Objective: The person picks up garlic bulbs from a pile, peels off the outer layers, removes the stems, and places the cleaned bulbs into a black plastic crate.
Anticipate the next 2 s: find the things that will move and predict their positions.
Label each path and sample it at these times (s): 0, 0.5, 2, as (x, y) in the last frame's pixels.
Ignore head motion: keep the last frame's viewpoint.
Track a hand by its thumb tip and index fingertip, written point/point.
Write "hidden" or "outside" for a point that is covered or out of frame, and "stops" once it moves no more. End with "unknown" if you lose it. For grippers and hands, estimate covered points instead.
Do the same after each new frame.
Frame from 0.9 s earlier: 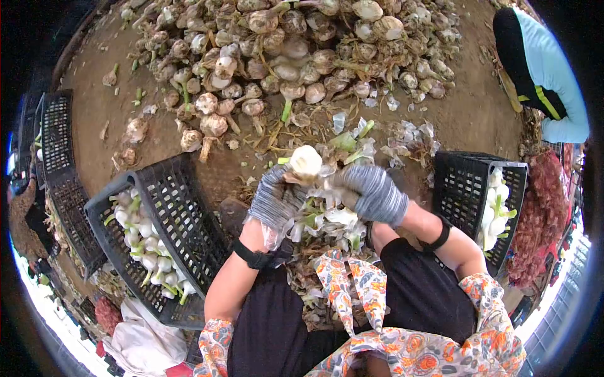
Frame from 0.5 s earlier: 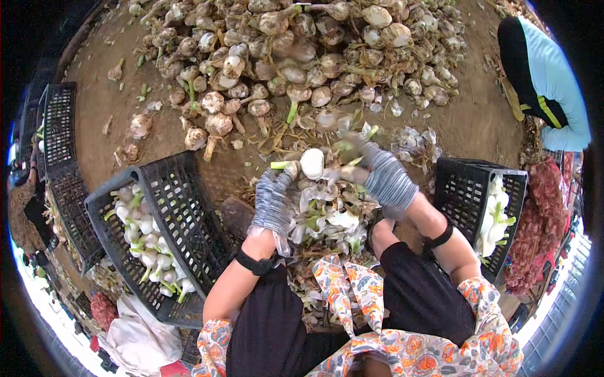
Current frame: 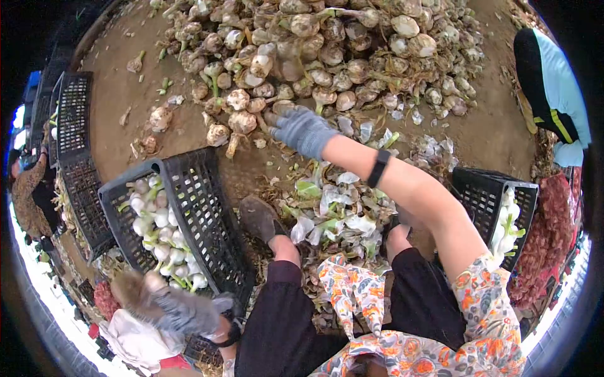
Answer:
unpeeled brown garlic bulb with stem: (281, 109) (317, 150) (352, 181)
left hand: (140, 282)/(126, 277) (321, 176)/(287, 140) (352, 181)/(338, 159)
right hand: (288, 132)/(274, 128) (321, 134)/(324, 132) (361, 178)/(358, 155)

